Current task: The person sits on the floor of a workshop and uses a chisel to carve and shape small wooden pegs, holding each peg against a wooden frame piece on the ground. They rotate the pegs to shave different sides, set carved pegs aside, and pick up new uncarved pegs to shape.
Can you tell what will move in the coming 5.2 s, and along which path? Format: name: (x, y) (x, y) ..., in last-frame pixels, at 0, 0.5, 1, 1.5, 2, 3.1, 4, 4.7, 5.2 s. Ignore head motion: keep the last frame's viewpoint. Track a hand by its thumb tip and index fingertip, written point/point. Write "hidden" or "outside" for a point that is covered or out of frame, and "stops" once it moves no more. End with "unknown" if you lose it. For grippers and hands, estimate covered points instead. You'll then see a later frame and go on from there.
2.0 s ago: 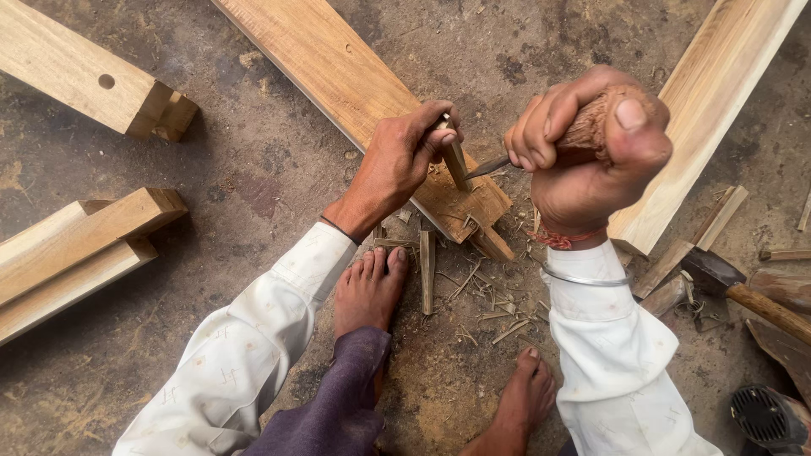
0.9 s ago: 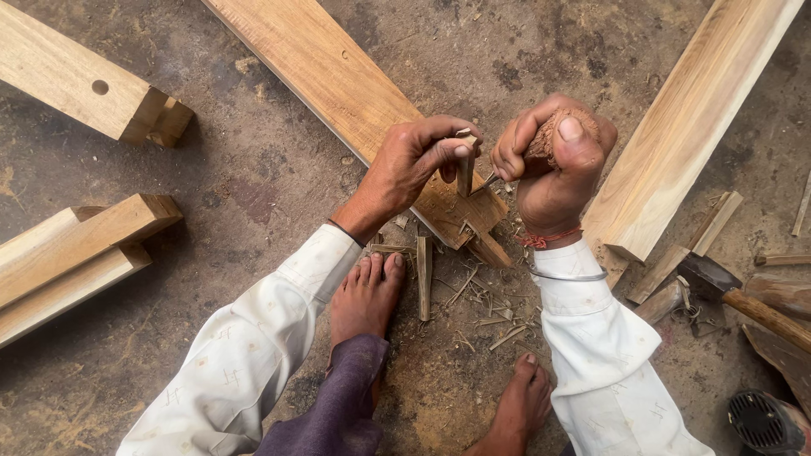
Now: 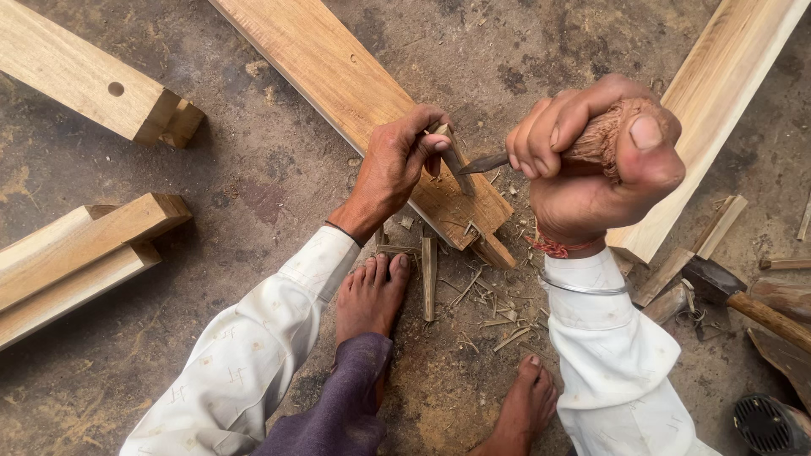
wooden-handled chisel: (551, 151) (558, 153) (589, 147) (636, 153) (593, 154) (595, 151) (607, 143) (539, 165) (588, 147)
right hand: (675, 129)/(573, 152) (681, 131)/(583, 158) (690, 140)/(592, 159) (733, 167)/(607, 158) (688, 152)/(588, 152) (702, 149)/(601, 153) (707, 134)/(595, 146) (637, 131)/(561, 150) (675, 144)/(577, 160)

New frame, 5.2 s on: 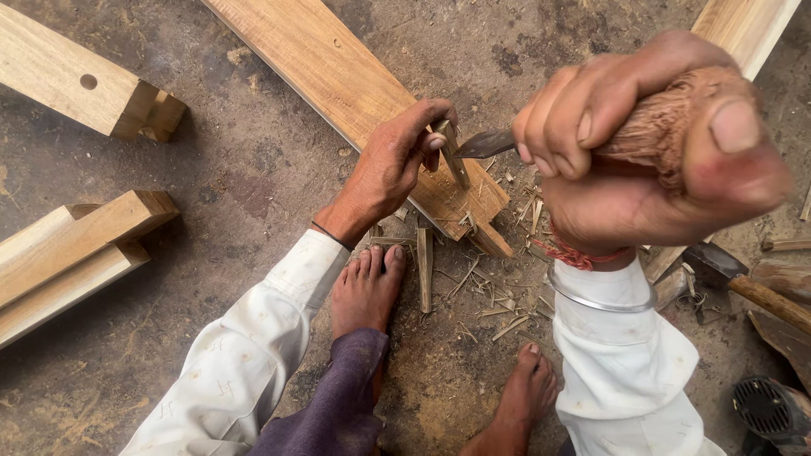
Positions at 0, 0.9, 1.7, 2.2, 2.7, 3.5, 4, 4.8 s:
wooden-handled chisel: (585, 132) (574, 127) (573, 124) (528, 140) (527, 145) (519, 154) (545, 137) (520, 165)
left hand: (440, 137)/(451, 115) (445, 131)/(459, 114) (426, 141)/(459, 112) (429, 133)/(462, 106) (428, 138)/(461, 111) (416, 143)/(458, 116) (411, 148)/(459, 120) (449, 137)/(458, 112)
right hand: (678, 128)/(574, 146) (672, 118)/(572, 135) (684, 113)/(575, 136) (653, 86)/(557, 123) (611, 90)/(537, 132) (578, 107)/(522, 143) (611, 117)/(538, 150) (575, 133)/(529, 161)

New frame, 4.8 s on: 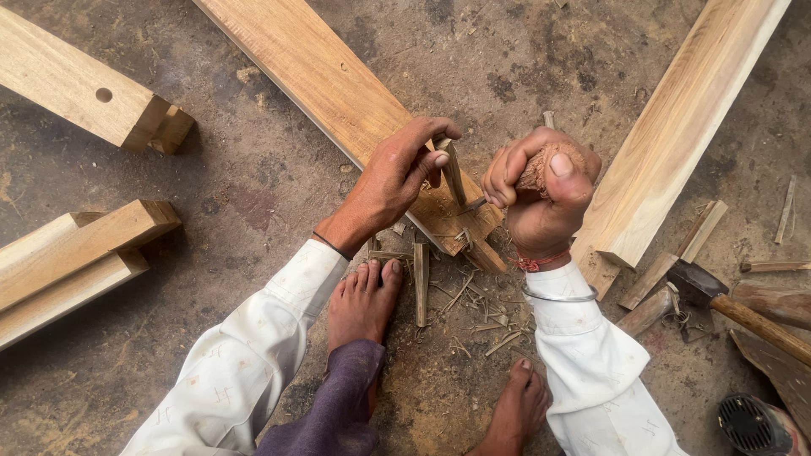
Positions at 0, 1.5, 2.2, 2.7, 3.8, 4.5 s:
wooden-handled chisel: (514, 185) (510, 174) (527, 173) (528, 175) (517, 164) (505, 168)
left hand: (447, 157)/(455, 134) (452, 145)/(444, 135) (459, 142)/(437, 145) (458, 138)/(443, 127) (449, 144)/(454, 131) (449, 138)/(456, 135)
right hand: (566, 156)/(523, 181) (584, 138)/(530, 156) (597, 138)/(546, 164) (590, 145)/(542, 169) (589, 116)/(534, 150) (571, 127)/(525, 153)

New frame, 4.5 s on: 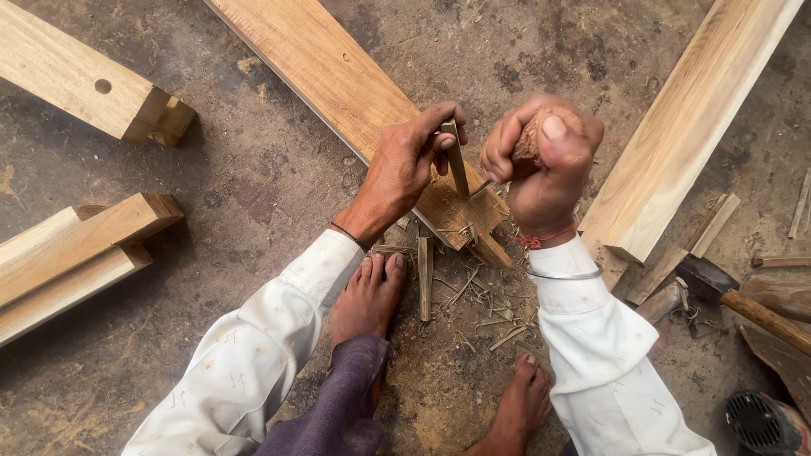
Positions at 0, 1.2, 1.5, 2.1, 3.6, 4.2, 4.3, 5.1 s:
wooden-handled chisel: (512, 161) (520, 158) (535, 151) (538, 183) (532, 181) (529, 182) (529, 183) (550, 133)
carved wooden peg: (456, 160) (463, 159) (462, 158) (458, 155) (426, 163) (429, 158) (430, 158) (450, 161)
left hand: (454, 130)/(462, 126) (462, 132)/(463, 122) (466, 133)/(466, 122) (468, 134)/(440, 127) (396, 112)/(412, 134) (420, 118)/(421, 122) (416, 119)/(421, 122) (450, 139)/(451, 119)
right hand: (581, 119)/(532, 146) (577, 117)/(534, 137) (612, 128)/(550, 156) (605, 167)/(551, 182) (585, 163)/(536, 182) (585, 163)/(536, 182) (585, 165)/(537, 180) (635, 82)/(552, 126)

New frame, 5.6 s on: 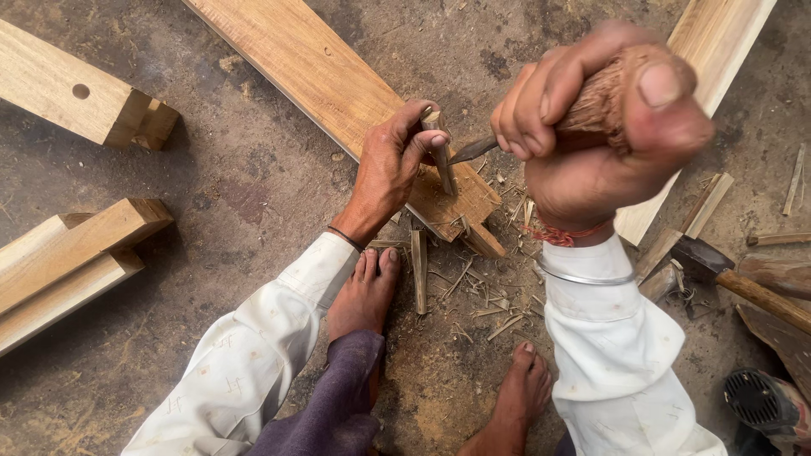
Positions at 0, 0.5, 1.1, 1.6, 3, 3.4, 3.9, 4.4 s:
wooden-handled chisel: (551, 119) (495, 149) (545, 137) (526, 135) (540, 130) (544, 134) (533, 132) (497, 151)
right hand: (616, 90)/(535, 129) (553, 98)/(507, 137) (611, 117)/(539, 144) (565, 104)/(515, 122) (609, 91)/(537, 123) (592, 111)/(532, 140) (624, 98)/(544, 131) (542, 98)/(500, 137)

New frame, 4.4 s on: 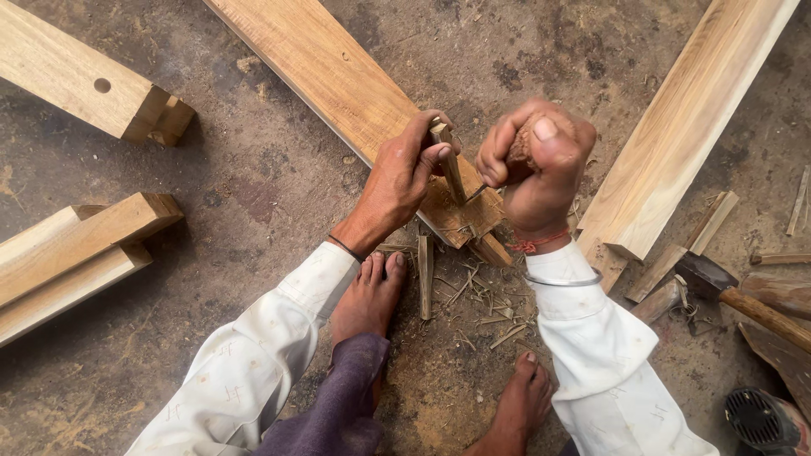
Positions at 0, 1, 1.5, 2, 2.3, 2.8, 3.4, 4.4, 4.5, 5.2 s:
wooden-handled chisel: (509, 161) (523, 186) (521, 194) (511, 184) (509, 186) (597, 173) (703, 160) (671, 367) (659, 362) (661, 337)
carved wooden peg: (450, 165) (411, 163) (393, 161) (329, 200) (322, 179) stops
thick split wood chunk: (659, 301) (659, 301) (659, 301) (659, 301) (659, 301) (659, 301) (659, 301) (659, 301) (659, 301) (659, 285)
left hand: (446, 145)/(446, 122) (378, 145)/(387, 112) (368, 139)/(386, 111) (319, 149)/(311, 137) (343, 164)/(328, 142) (418, 212)/(414, 211) (419, 247)/(424, 239) (428, 243)/(431, 234) stops
right hand: (557, 111)/(512, 147) (563, 174)/(522, 191) (549, 173)/(510, 185) (521, 174)/(485, 185) (511, 174)/(476, 190) (713, 134)/(615, 163) outside/(738, 117) (628, 296)/(643, 299) (620, 293)/(646, 304) (626, 270)/(656, 262)

